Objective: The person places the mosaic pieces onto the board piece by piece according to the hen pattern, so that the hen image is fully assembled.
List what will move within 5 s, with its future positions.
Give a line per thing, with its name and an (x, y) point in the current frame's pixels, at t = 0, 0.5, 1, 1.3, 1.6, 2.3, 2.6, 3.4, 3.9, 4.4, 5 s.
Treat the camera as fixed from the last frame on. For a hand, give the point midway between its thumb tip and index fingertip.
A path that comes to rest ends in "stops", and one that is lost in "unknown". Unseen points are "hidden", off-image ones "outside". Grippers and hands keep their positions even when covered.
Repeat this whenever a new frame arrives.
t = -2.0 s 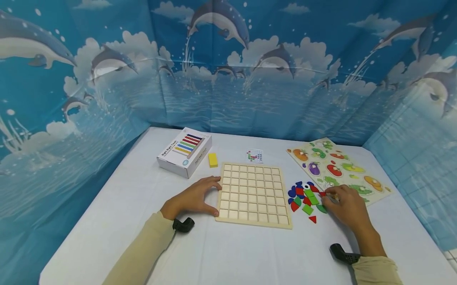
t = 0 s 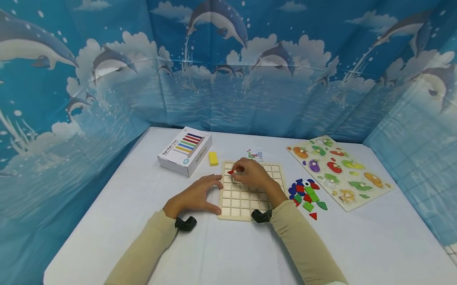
right hand: (240, 174) (238, 179) (237, 179) (237, 179) (238, 179) (239, 179) (246, 175) (314, 182) (318, 185) (321, 187) (321, 187)

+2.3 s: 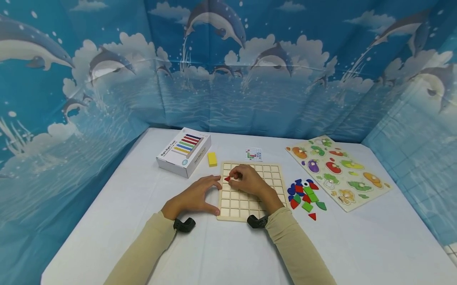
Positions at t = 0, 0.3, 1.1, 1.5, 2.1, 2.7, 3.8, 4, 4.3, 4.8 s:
red quarter-circle mosaic piece: (313, 187) (313, 187) (313, 187) (313, 187) (314, 186) (315, 185) (314, 186) (314, 186) (313, 185) (299, 179)
right hand: (237, 180) (245, 175) (314, 183) (317, 185) (320, 188) (320, 187) (322, 188) (322, 188) (321, 187) (308, 181)

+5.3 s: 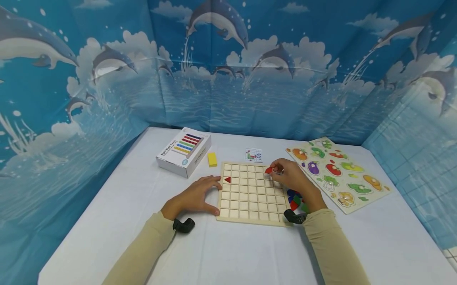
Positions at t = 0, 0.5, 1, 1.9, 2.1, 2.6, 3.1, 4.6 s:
red quarter-circle mosaic piece: (269, 170) (242, 170) (236, 173) stops
right hand: (277, 171) (251, 171) (245, 173) (245, 174) (245, 174) (245, 173) (245, 173) (311, 183)

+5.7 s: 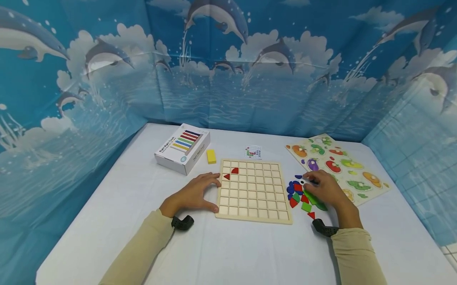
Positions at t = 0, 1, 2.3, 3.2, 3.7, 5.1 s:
white square mosaic piece with black eye dot: (302, 181) (302, 182) (286, 174) (235, 175) stops
right hand: (310, 182) (310, 183) (293, 175) (243, 175) stops

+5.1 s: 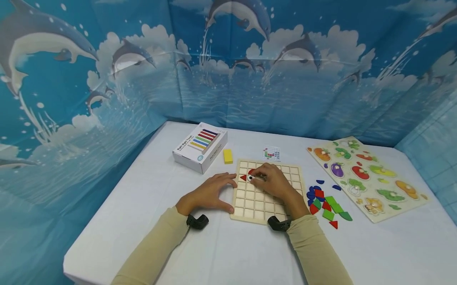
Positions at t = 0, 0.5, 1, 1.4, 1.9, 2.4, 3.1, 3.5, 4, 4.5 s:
right hand: (258, 178) (258, 179) (258, 179) (258, 180) (259, 179) (259, 179) (259, 177) (280, 172) (328, 194) (338, 199)

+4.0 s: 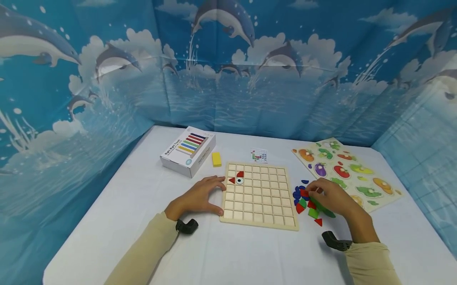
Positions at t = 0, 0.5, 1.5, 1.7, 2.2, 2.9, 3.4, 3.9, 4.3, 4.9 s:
light green square mosaic piece: (314, 199) (315, 198) (315, 194) (315, 194) (315, 194) (314, 193) (303, 189) (274, 182) (248, 184) (240, 189)
right hand: (312, 193) (322, 197) (322, 195) (323, 196) (324, 196) (323, 195) (311, 191) (283, 183) (257, 186) (250, 190)

